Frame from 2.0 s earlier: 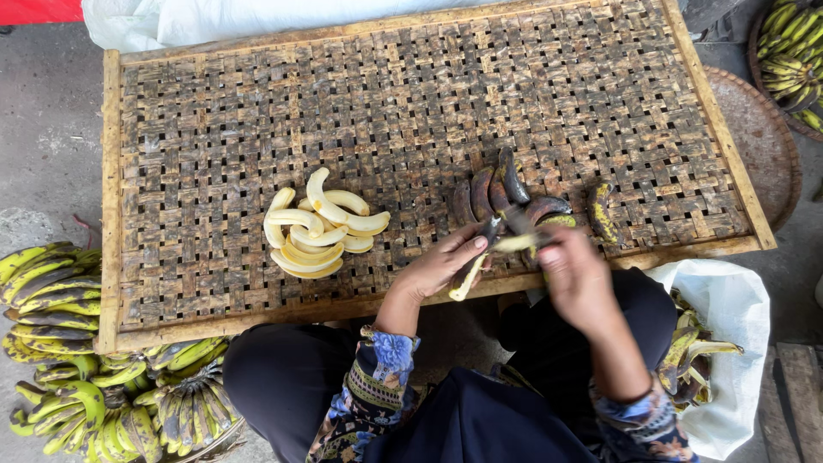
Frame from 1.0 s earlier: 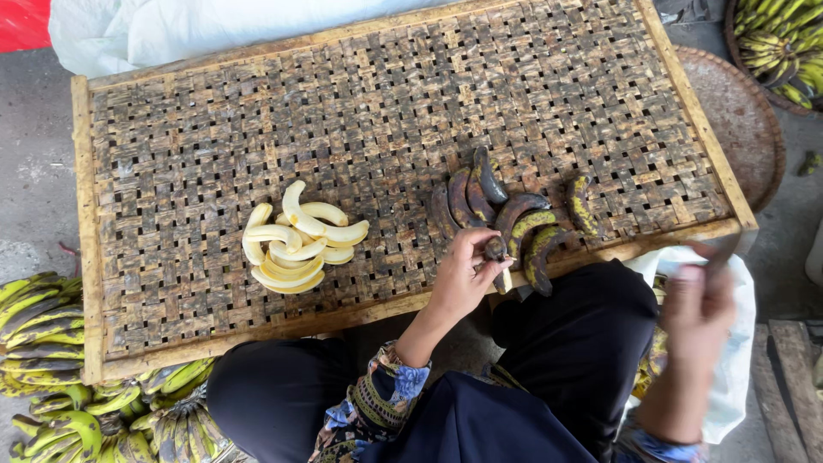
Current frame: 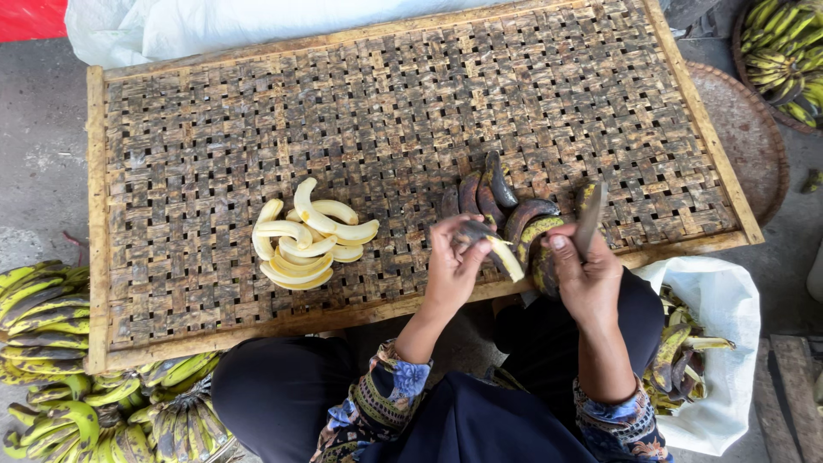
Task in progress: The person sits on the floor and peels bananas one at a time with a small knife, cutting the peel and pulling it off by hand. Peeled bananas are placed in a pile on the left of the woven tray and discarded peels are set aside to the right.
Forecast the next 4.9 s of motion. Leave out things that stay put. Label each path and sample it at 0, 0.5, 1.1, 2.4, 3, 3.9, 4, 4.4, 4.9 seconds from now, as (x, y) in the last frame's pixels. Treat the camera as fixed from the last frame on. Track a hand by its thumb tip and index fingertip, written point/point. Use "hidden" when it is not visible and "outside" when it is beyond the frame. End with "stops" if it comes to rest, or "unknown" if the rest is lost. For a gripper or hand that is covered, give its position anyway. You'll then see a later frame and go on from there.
small knife: (588, 225) (774, 299) (482, 294) (497, 262) (524, 258) (782, 309) (741, 324) (546, 287) (517, 277)
small banana: (491, 246) (455, 250) (461, 260) (476, 258) (474, 261) (479, 258) (481, 262) (500, 274) (488, 276)
left hand: (485, 242)/(468, 219) (434, 222)/(448, 220) (435, 242)/(449, 241) (453, 232)/(455, 209) (461, 231)/(476, 225) (467, 230)/(490, 234) (471, 232)/(488, 237) (479, 245)/(502, 245) (467, 252)/(481, 247)
right hand: (552, 240)/(551, 234) (750, 307)/(746, 306) (477, 282)/(483, 262) (503, 274)/(503, 258) (495, 267)/(498, 255) (738, 304)/(739, 312) (720, 308)/(728, 323) (537, 291)/(555, 272) (502, 270)/(510, 264)

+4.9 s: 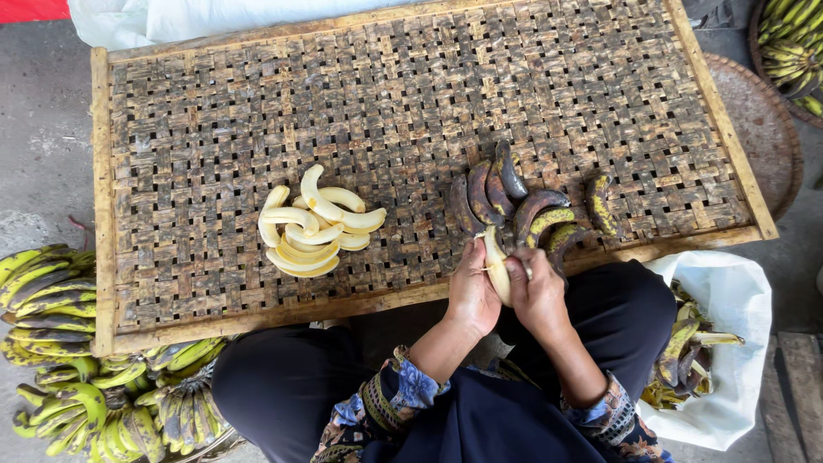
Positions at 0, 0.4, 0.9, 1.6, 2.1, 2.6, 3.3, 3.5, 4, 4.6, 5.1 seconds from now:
small knife: (526, 268) (553, 248) (594, 247) (774, 360) (760, 260) (457, 293) (454, 303) (454, 302) (441, 277) (464, 251) (497, 221)
small banana: (496, 266) (505, 263) (500, 252) (475, 246) (458, 245) (427, 243) (422, 253) (422, 255) (443, 263) (461, 276) (466, 261)
banana peel: hidden hidden (544, 247) (784, 322) hidden hidden hidden hidden hidden hidden hidden
left hand: (475, 241)/(489, 237) (477, 232)/(494, 227) (501, 235)/(509, 229) (462, 214)/(478, 206) (427, 211)/(446, 201) (385, 214)/(400, 202) (375, 228)/(387, 213) (376, 229)/(389, 214) (400, 223)/(417, 214) (449, 224)/(462, 227) (439, 218)/(465, 221)
right hand: (511, 261)/(519, 255) (529, 251)/(532, 249) (570, 238)/(565, 236) (813, 302)/(803, 294) (740, 282)/(741, 260) (466, 311)/(463, 274) (463, 318)/(461, 276) (463, 313)/(461, 275) (461, 289)/(459, 256) (477, 261)/(474, 233) (506, 230)/(486, 199)

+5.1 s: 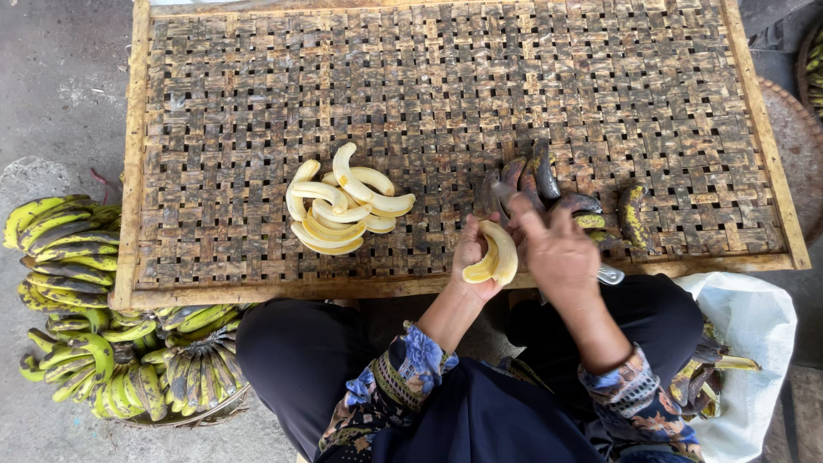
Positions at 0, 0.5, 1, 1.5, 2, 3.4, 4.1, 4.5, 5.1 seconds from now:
small knife: (534, 219) (821, 332) (772, 348) (734, 280) (519, 233) (742, 347) (785, 301) (554, 250) (593, 243)
small banana: (496, 255) (319, 150) (316, 169) stops
small banana: (486, 192) (486, 192) (504, 201) (497, 211) (510, 231) (422, 186) (526, 240) (541, 247) (542, 256)
left hand: (472, 209)/(500, 215) (345, 127)/(316, 113) (512, 191)/(477, 179) (503, 218)/(485, 192) (508, 236)/(515, 208) (401, 195)/(384, 169) (501, 227)/(514, 219) (528, 247)/(538, 230) (521, 244)/(532, 236)
right hand: (541, 229)/(526, 195) (791, 323)/(808, 337) (754, 330)/(743, 342) (720, 269)/(739, 249) (529, 253)/(543, 213) (810, 323)/(735, 331) (757, 290)/(754, 279) (547, 249)/(556, 238) (562, 246)/(558, 247)

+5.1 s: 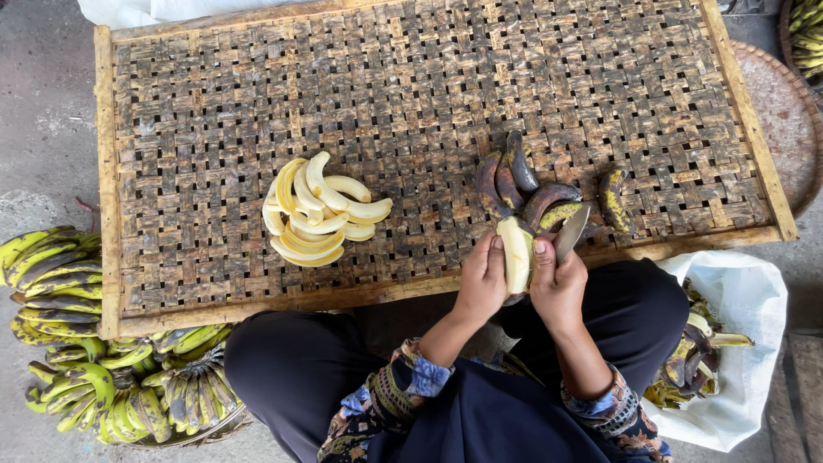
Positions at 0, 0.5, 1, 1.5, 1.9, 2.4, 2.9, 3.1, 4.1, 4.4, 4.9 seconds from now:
small knife: (568, 235) (569, 223) (673, 244) (565, 229) (573, 230) (538, 242) (742, 273) (689, 279) (490, 300) (454, 298) (455, 291)
small banana: (516, 255) (505, 238) (480, 229) (489, 247) (499, 256) (470, 248) (468, 241) (452, 234) (430, 245) (422, 249) (429, 252)
banana peel: hidden (523, 249) (622, 236) (527, 220) (532, 227) (507, 242) (660, 274) (808, 328) hidden hidden hidden
left hand: (498, 242)/(509, 232) (515, 240)/(508, 217) (462, 217)/(464, 196) (484, 250)/(471, 230) (490, 261)/(477, 237) (448, 227)/(454, 208) (442, 211)/(467, 196) (428, 207)/(438, 185) (390, 217)/(400, 205) (384, 219)/(390, 206) (389, 220)/(401, 209)
right hand: (538, 241)/(535, 242) (547, 231)/(536, 234) (664, 233)/(644, 227) (543, 235)/(537, 221) (549, 239)/(543, 222) (512, 255)/(516, 238) (702, 270)/(695, 261) (815, 303)/(804, 306) (504, 307)/(491, 271) (465, 313)/(458, 274) (467, 304)/(463, 271)

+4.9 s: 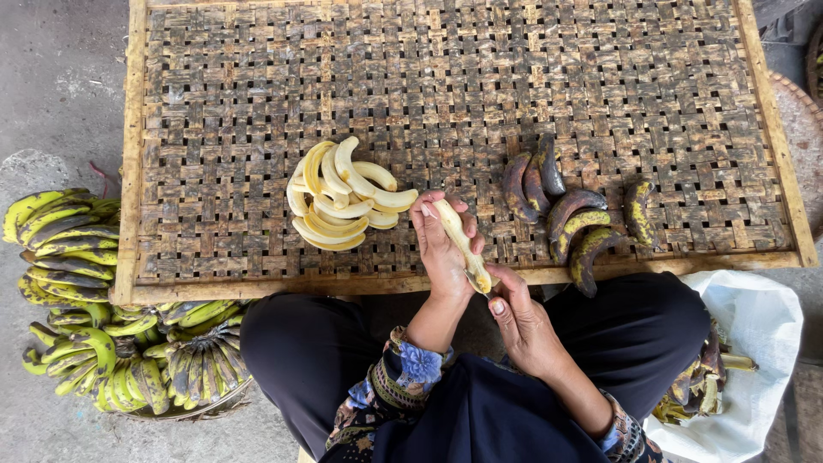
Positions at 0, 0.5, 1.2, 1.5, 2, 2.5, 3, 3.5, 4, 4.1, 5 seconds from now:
small knife: (482, 286) (473, 266) (490, 255) (498, 248) (522, 226) (555, 150) (602, 131) (562, 199) (490, 257) (489, 257) (494, 268)
small banana: (462, 244) (479, 251) (489, 262) (492, 264) (489, 253) (385, 145) (391, 161) stops
small banana: (549, 165) (549, 165) (549, 165) (549, 165) (549, 165) (553, 159) (576, 156) (506, 224) (467, 217) (469, 218) (486, 232)
left hand: (424, 209)/(436, 198) (444, 211)/(462, 204) (466, 214)/(483, 216) (475, 216)/(492, 220) (481, 205)/(511, 203) (404, 133)/(396, 104) (437, 137)/(427, 116) (510, 203)/(517, 191) (460, 193)/(442, 186) (460, 194)/(442, 185) (487, 209)/(501, 194)
right hand: (493, 300)/(491, 266) (494, 284)/(497, 252) (500, 268)/(503, 239) (507, 259)/(508, 232) (520, 237)/(507, 206) (531, 155)/(571, 118) (565, 135)/(576, 118) (541, 219)/(546, 186) (497, 274)/(510, 230) (497, 272)/(509, 229) (507, 282)/(505, 260)

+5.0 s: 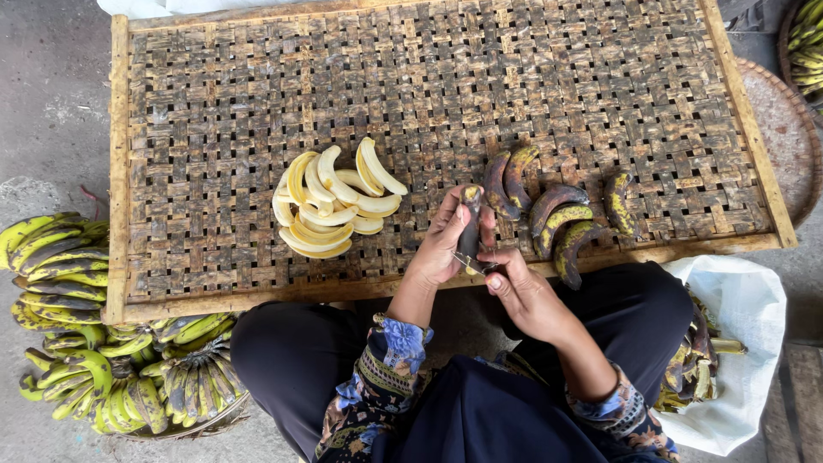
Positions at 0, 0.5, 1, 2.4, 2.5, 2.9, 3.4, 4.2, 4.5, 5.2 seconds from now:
small knife: (476, 265) (535, 213) (697, 210) (597, 236) (646, 222) (813, 304) (643, 258) (623, 211) (658, 232) (514, 254)
small banana: (469, 231) (492, 243) (510, 240) (532, 273) (540, 279) (522, 261) (550, 251) (543, 239) (466, 201) (488, 224)
left hand: (464, 207)/(478, 192) (488, 219)/(509, 211) (510, 219)/(528, 223) (537, 251)/(551, 254) (545, 257)/(559, 260) (525, 237)/(541, 236) (549, 249)/(554, 226) (528, 242)/(536, 220) (430, 195)/(449, 177) (483, 208)/(486, 193)
right hand: (489, 278)/(486, 257) (551, 231)/(561, 208) (705, 227)/(695, 208) (584, 229)/(590, 225) (620, 215)/(627, 214) (774, 300)/(778, 307) (636, 256)/(646, 245) (592, 218)/(583, 225) (650, 222)/(633, 222) (504, 255)/(511, 241)

